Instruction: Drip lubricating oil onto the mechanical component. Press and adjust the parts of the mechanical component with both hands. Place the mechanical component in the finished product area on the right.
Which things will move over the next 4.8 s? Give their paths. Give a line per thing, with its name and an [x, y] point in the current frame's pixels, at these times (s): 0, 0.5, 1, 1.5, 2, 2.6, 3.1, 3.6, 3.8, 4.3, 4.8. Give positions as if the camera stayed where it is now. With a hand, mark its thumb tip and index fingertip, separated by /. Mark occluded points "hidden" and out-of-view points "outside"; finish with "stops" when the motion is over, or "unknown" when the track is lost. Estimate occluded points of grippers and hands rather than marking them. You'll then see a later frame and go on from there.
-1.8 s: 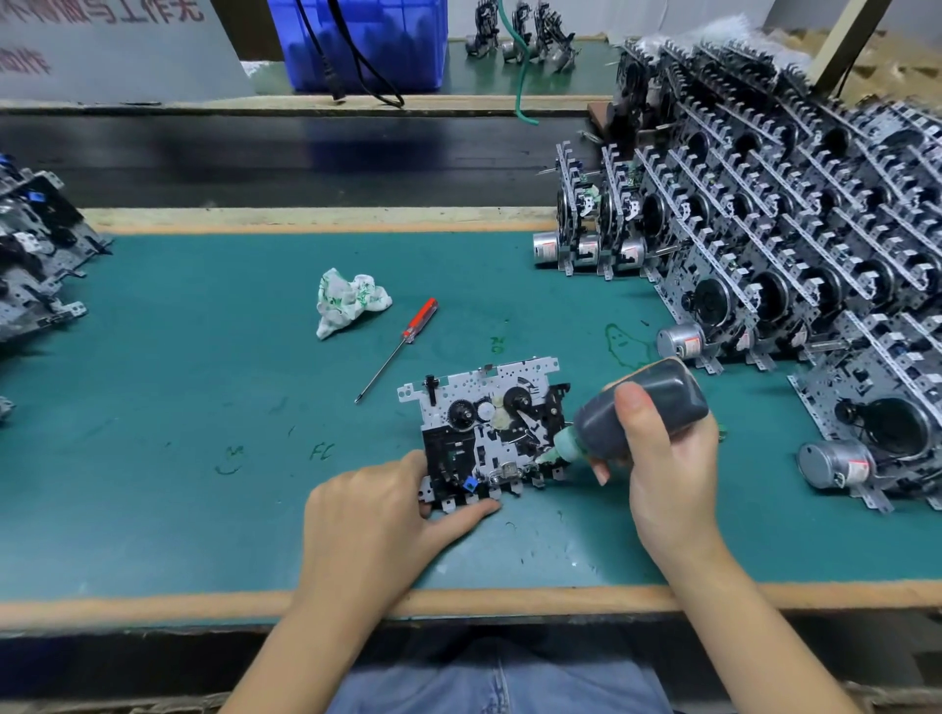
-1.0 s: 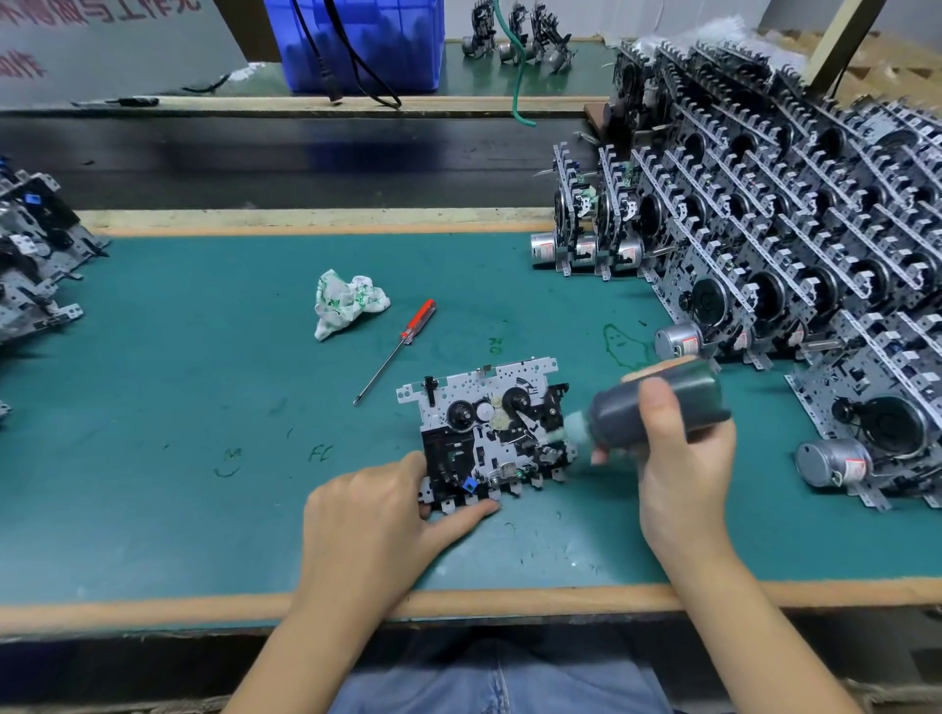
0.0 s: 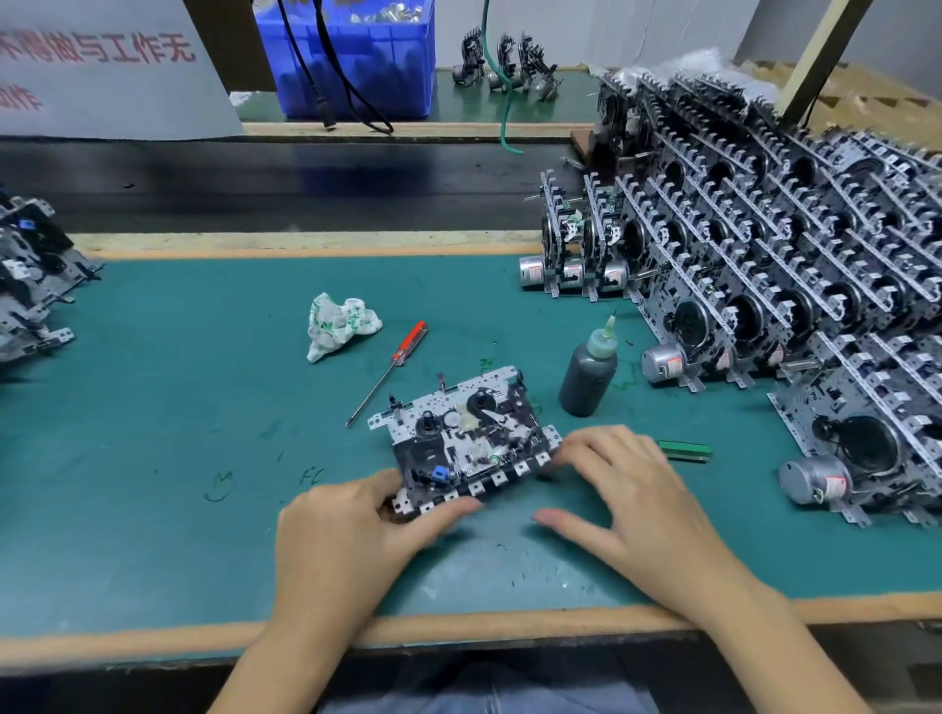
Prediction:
metal cassette mechanism with motor: [467, 442] [445, 487] [451, 483] [451, 482] [449, 487] [434, 443] [456, 292] [499, 233] stops
left hand: [473, 496]/[394, 538] [381, 418]/[297, 528] [513, 557]/[468, 496] [513, 553]/[478, 516] [502, 559]/[478, 524] [432, 516]/[426, 478] [447, 362]/[443, 339] [492, 270]/[474, 269] [505, 269]/[488, 268] [461, 266]/[459, 243] [200, 409]/[179, 408]
right hand: [530, 505]/[550, 472] [519, 442]/[539, 489] [551, 454]/[566, 507] [534, 473]/[545, 511] [525, 484]/[540, 513] [439, 425]/[503, 470] [445, 260]/[485, 294] [498, 202]/[513, 225] [504, 197]/[521, 218] [430, 205]/[455, 203] [167, 358]/[155, 364]

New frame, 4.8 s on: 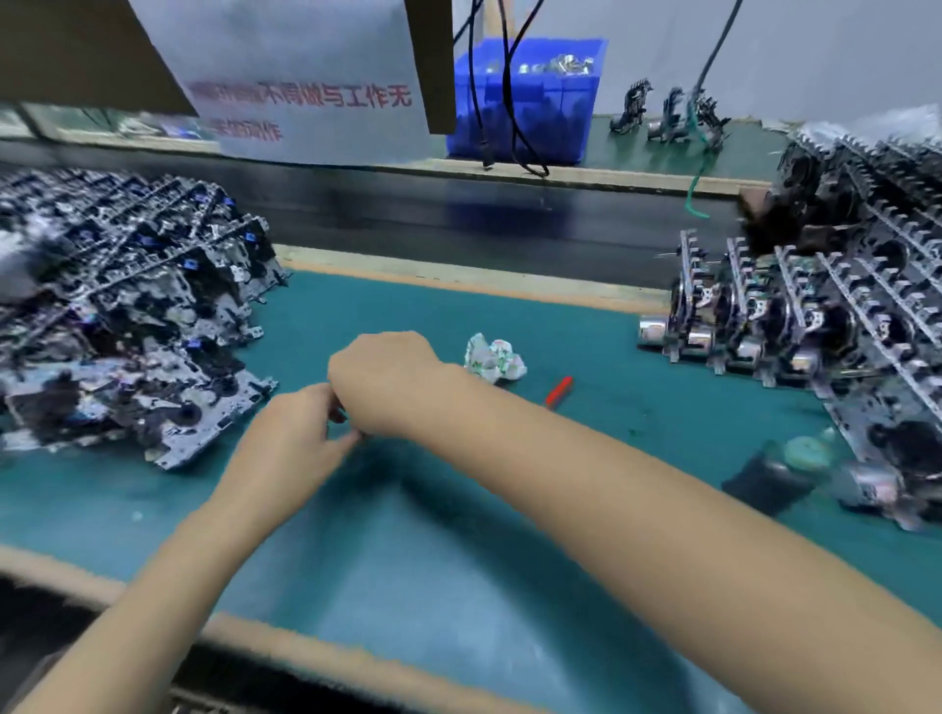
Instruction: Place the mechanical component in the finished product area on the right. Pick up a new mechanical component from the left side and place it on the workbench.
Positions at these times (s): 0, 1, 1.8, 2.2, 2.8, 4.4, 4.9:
metal cassette mechanism with motor: [199, 412] [278, 412] [651, 580] [654, 580] [671, 589] hidden [631, 580]
green-handled screwdriver: [868, 599] [868, 599] [868, 599] [868, 599] [868, 599] [868, 599] [766, 538]
left hand: [359, 426]/[346, 424] [261, 453]/[209, 480] [592, 482]/[530, 585] [608, 656]/[632, 490] [638, 675]/[635, 505] unknown
right hand: [350, 378]/[335, 379] [328, 426]/[373, 401] [689, 503]/[724, 569] [713, 501]/[716, 538] [711, 506]/[718, 550] unknown

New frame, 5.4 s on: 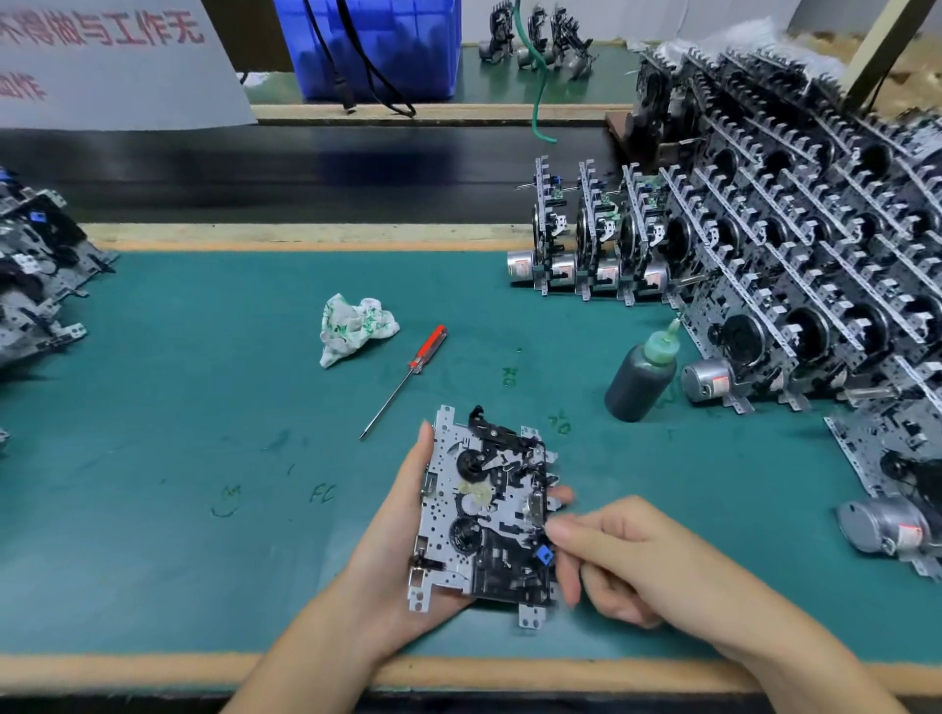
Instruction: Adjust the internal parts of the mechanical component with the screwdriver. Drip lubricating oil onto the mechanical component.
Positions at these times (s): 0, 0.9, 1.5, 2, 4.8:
green-handled screwdriver: [622, 487] [621, 597] [634, 583] [645, 570] [656, 475]
left hand: [435, 432]/[485, 467] [441, 435]/[495, 462] [446, 438]/[500, 463] [402, 413]/[538, 462] unknown
right hand: [544, 522]/[569, 607] [534, 528]/[591, 625] [536, 516]/[613, 613] [585, 478]/[592, 549] unknown

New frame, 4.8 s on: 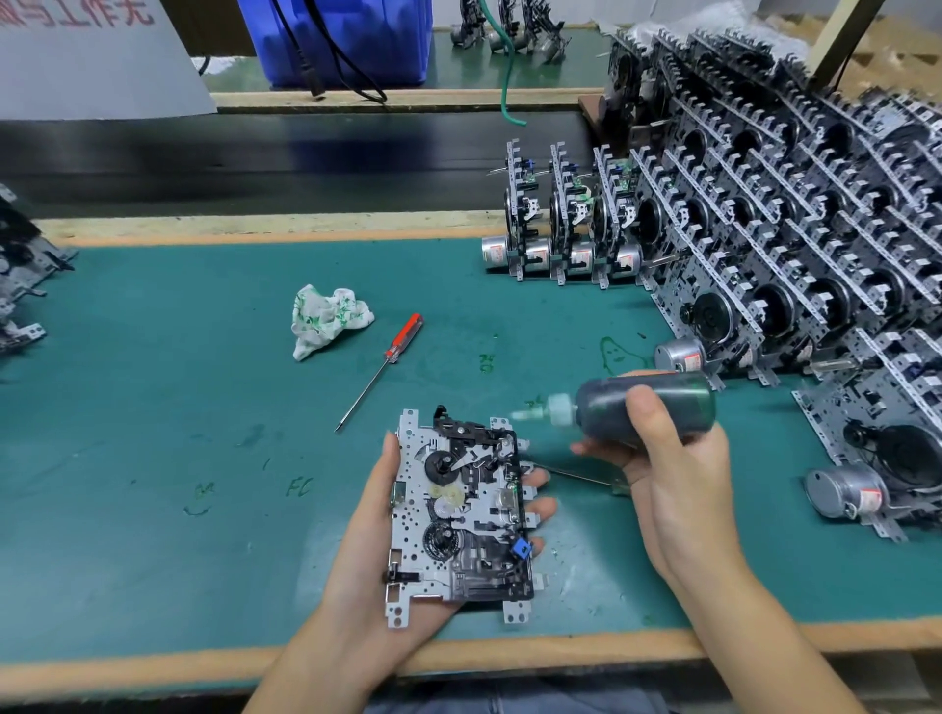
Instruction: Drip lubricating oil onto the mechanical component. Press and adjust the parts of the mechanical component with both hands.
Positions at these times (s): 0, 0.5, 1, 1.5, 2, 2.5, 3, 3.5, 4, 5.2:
metal cassette mechanism with motor: hidden hidden [491, 527] [493, 517] [498, 502] [502, 495] [507, 489] stops

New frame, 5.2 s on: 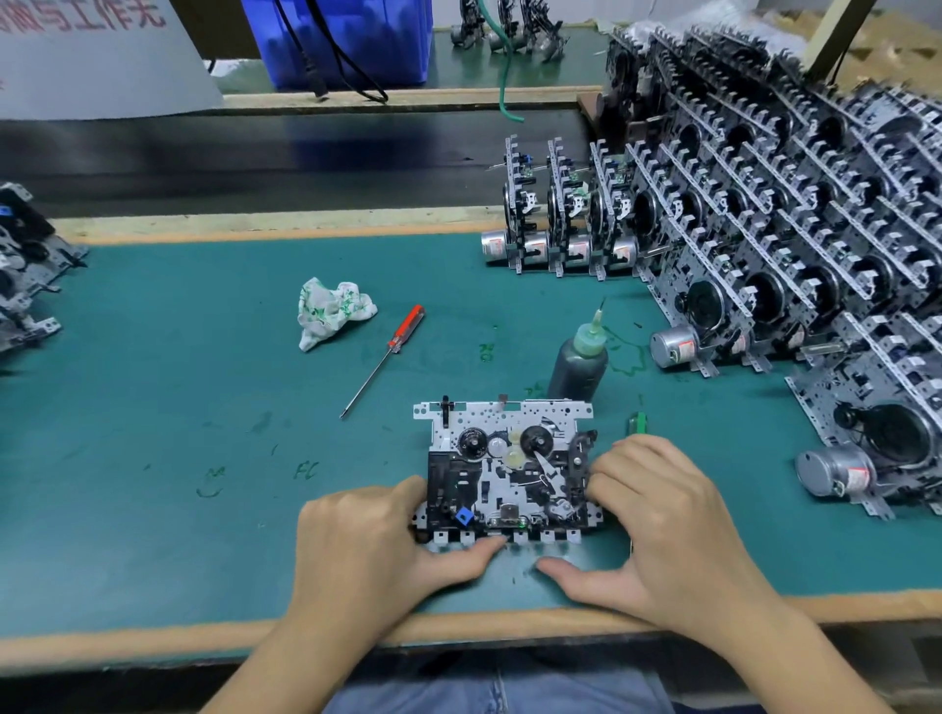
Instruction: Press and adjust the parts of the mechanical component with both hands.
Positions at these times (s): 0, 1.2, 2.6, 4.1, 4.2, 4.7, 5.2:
left hand: [499, 537]/[400, 547] [515, 431]/[505, 402] [526, 423]/[518, 424] [529, 430]/[529, 416] stops
right hand: [535, 536]/[599, 507] [507, 496]/[511, 415] [503, 484]/[497, 425] [553, 485]/[543, 457] [554, 482]/[541, 455] [557, 489]/[551, 456] [555, 494]/[547, 448]

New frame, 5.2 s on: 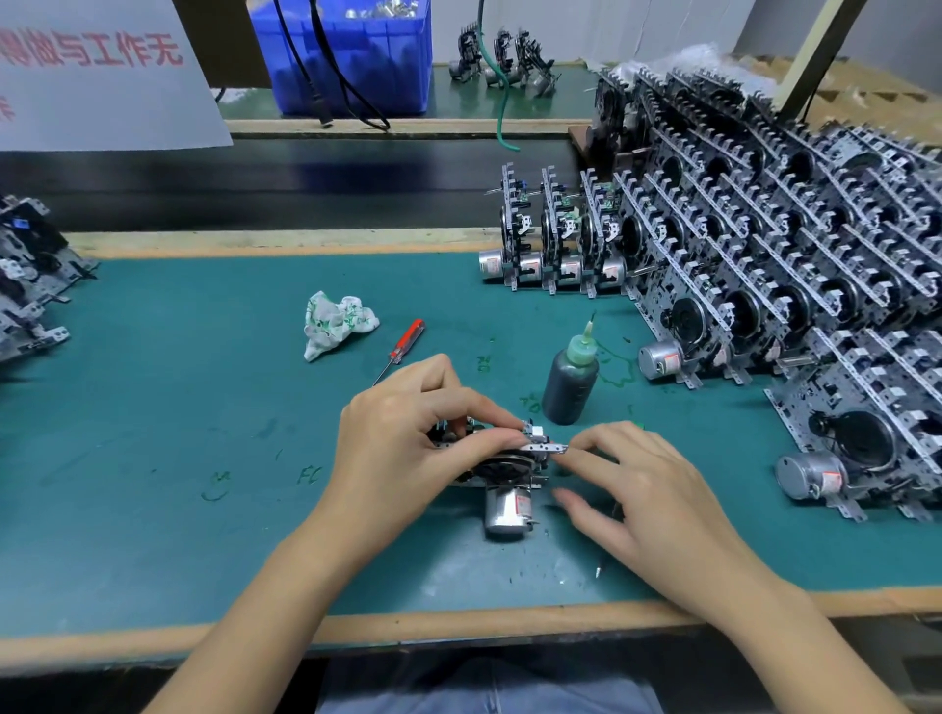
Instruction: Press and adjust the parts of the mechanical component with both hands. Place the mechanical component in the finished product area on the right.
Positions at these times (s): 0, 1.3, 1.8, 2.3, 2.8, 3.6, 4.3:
metal cassette mechanism with motor: [496, 465] [498, 468] [461, 466] [439, 453] [432, 354] [472, 229] [472, 245]
left hand: [525, 425]/[524, 417] [531, 427]/[526, 424] [492, 434]/[490, 412] [514, 542]/[455, 516] [461, 428]/[452, 423] [453, 254]/[446, 263] [467, 277]/[463, 227]
right hand: [550, 496]/[542, 453] [525, 493]/[542, 462] [492, 466]/[527, 467] [428, 438]/[495, 443] [419, 346]/[499, 369] [480, 202]/[486, 219] [436, 155]/[465, 140]

